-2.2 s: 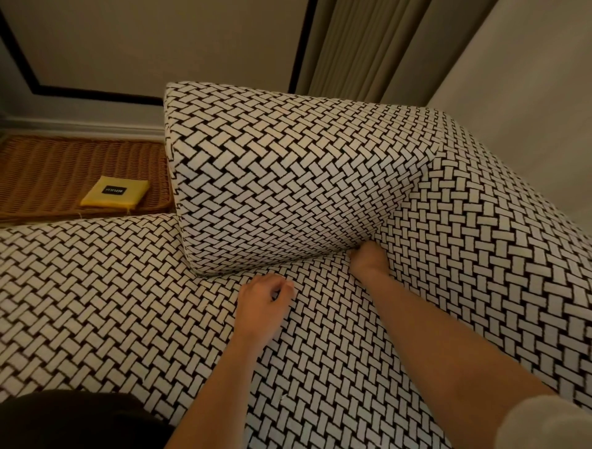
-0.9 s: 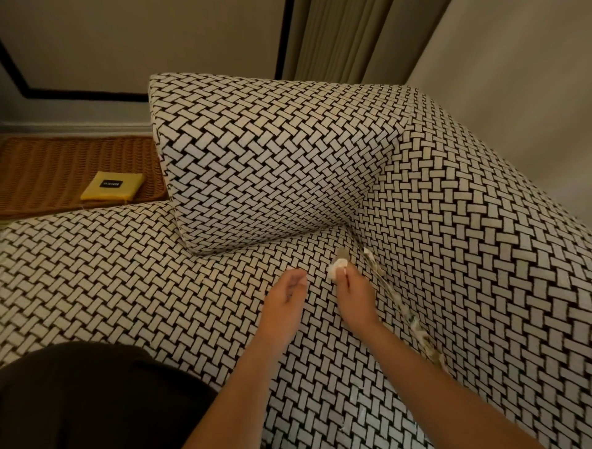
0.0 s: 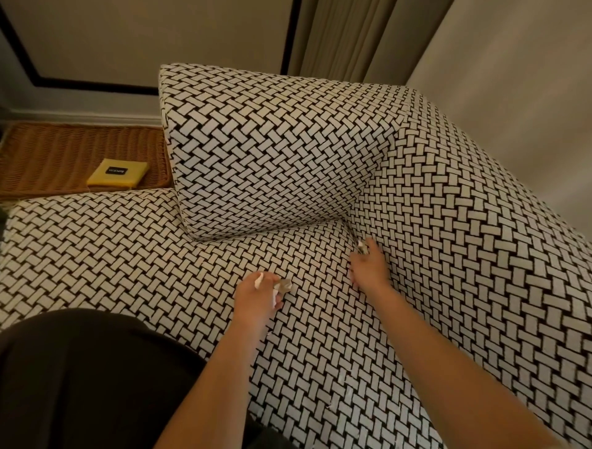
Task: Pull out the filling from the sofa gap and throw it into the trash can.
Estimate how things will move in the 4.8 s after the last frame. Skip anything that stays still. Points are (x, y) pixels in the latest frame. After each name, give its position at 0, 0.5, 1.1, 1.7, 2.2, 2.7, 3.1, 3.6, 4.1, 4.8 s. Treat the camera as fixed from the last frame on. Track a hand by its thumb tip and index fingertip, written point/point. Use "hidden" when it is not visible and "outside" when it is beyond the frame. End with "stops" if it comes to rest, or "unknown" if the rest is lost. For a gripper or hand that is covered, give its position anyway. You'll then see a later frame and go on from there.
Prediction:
crumpled tissue with clear wrapper: (277, 289) (277, 288) (280, 287) (280, 292) (264, 296) (58, 279) outside outside outside hidden
long crumpled white tissue: (363, 248) (381, 277) (374, 268) (362, 259) (330, 263) (128, 272) outside outside outside hidden
left hand: (269, 276)/(281, 278) (272, 272)/(283, 276) (274, 273)/(284, 275) (274, 277)/(282, 278) (258, 276)/(268, 283) (37, 239)/(54, 244) outside outside outside outside
right hand: (353, 253)/(365, 236) (367, 261)/(364, 255) (360, 248)/(357, 255) (369, 269)/(369, 263) (328, 263)/(337, 275) (99, 226)/(113, 260) outside outside outside outside

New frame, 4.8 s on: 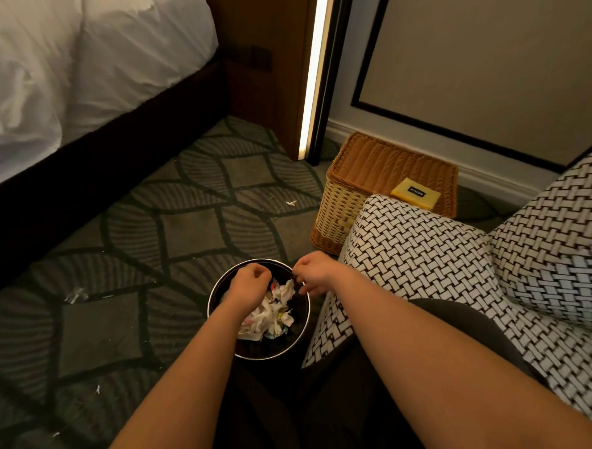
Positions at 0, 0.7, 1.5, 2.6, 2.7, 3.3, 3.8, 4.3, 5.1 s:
left hand: (268, 272)/(273, 274) (511, 267)/(498, 279) outside outside outside outside outside outside outside
right hand: (295, 273)/(292, 276) (472, 259)/(455, 261) outside outside outside outside outside outside outside

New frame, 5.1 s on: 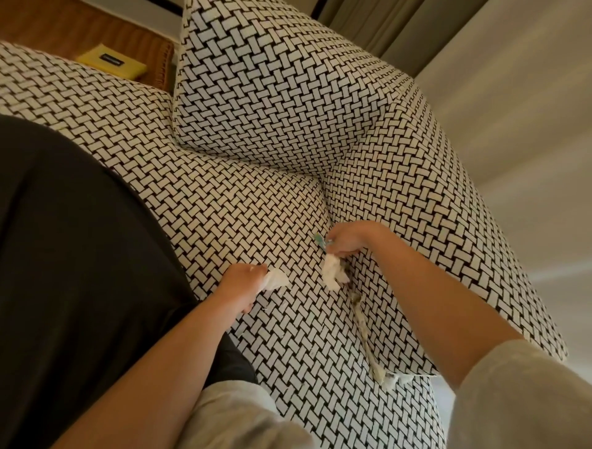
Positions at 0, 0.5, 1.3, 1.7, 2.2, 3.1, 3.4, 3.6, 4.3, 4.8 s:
small white tissue wad: (275, 280) (272, 276) (214, 209) (11, 63) outside outside outside outside hidden hidden
tissue bunch with teal wrapper: (332, 267) (303, 238) (260, 212) (105, 92) outside outside outside outside hidden hidden
left hand: (263, 266)/(260, 269) (259, 263)/(264, 273) (190, 175)/(207, 204) outside/(8, 48) outside outside outside outside outside outside/(10, 87)
right hand: (329, 251)/(333, 256) (287, 245)/(296, 230) (262, 193)/(255, 209) (121, 62)/(113, 77) outside outside outside outside outside (30, 77)/(36, 89)

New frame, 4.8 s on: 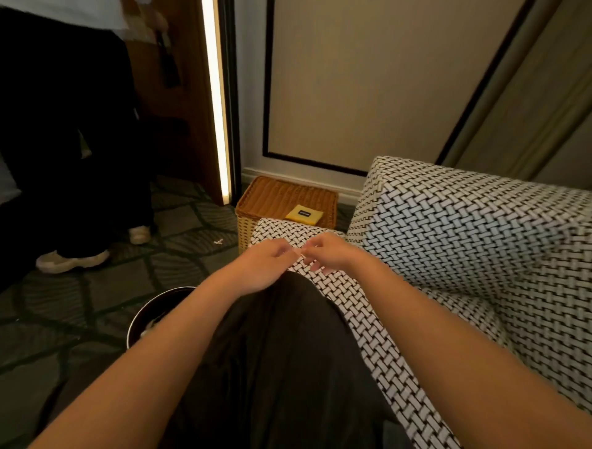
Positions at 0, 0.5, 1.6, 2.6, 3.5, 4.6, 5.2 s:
ragged white tissue scraps: hidden hidden hidden (548, 448) outside outside outside
left hand: (300, 247)/(298, 258) (456, 358)/(455, 372) outside (500, 441)/outside (488, 443)/outside (484, 445)/outside (484, 447)/outside
right hand: (300, 249)/(298, 253) (453, 349)/(445, 343) outside (560, 445)/(557, 448) outside outside outside

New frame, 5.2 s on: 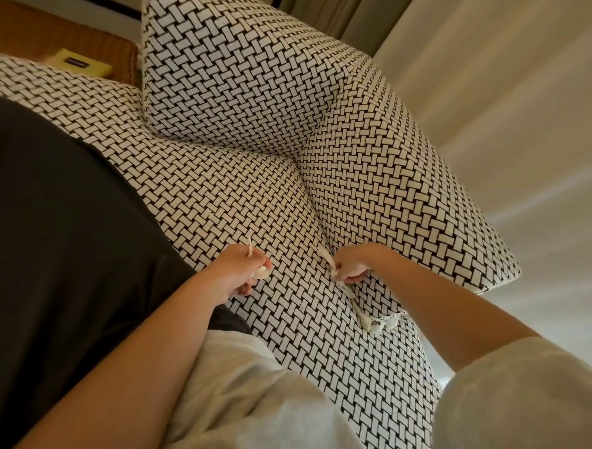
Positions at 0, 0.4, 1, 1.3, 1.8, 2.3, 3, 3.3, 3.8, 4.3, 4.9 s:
ragged white tissue scraps: (261, 271) (257, 274) (258, 275) (257, 276) (255, 271) (247, 264) (226, 243) (106, 216) outside outside outside
tissue strips with green scrap: (332, 266) (319, 247) (324, 260) (323, 257) (307, 276) hidden hidden hidden hidden hidden outside
left hand: (264, 254)/(272, 266) (262, 256)/(271, 267) (264, 258)/(274, 269) (263, 259)/(272, 269) (260, 255)/(267, 265) (246, 249)/(256, 255) (216, 195)/(231, 223) (116, 101)/(127, 132) outside outside outside
right hand: (340, 279)/(341, 282) (322, 257)/(318, 248) (323, 266)/(323, 272) (318, 256)/(322, 256) (269, 239)/(264, 257) (294, 260)/(299, 244) (250, 210)/(245, 232) (164, 125)/(162, 149) outside outside outside

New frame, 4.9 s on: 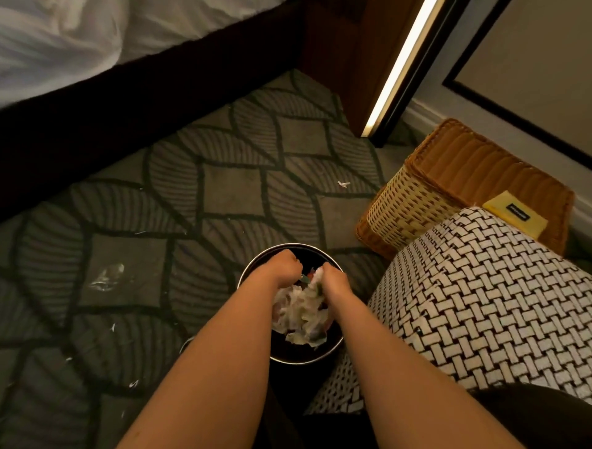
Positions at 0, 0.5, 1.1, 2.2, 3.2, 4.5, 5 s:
left hand: (295, 264)/(300, 277) (302, 269)/(298, 270) (435, 291)/(420, 286) unknown
right hand: (324, 267)/(316, 276) (335, 270)/(331, 271) (480, 253)/(457, 269) outside unknown

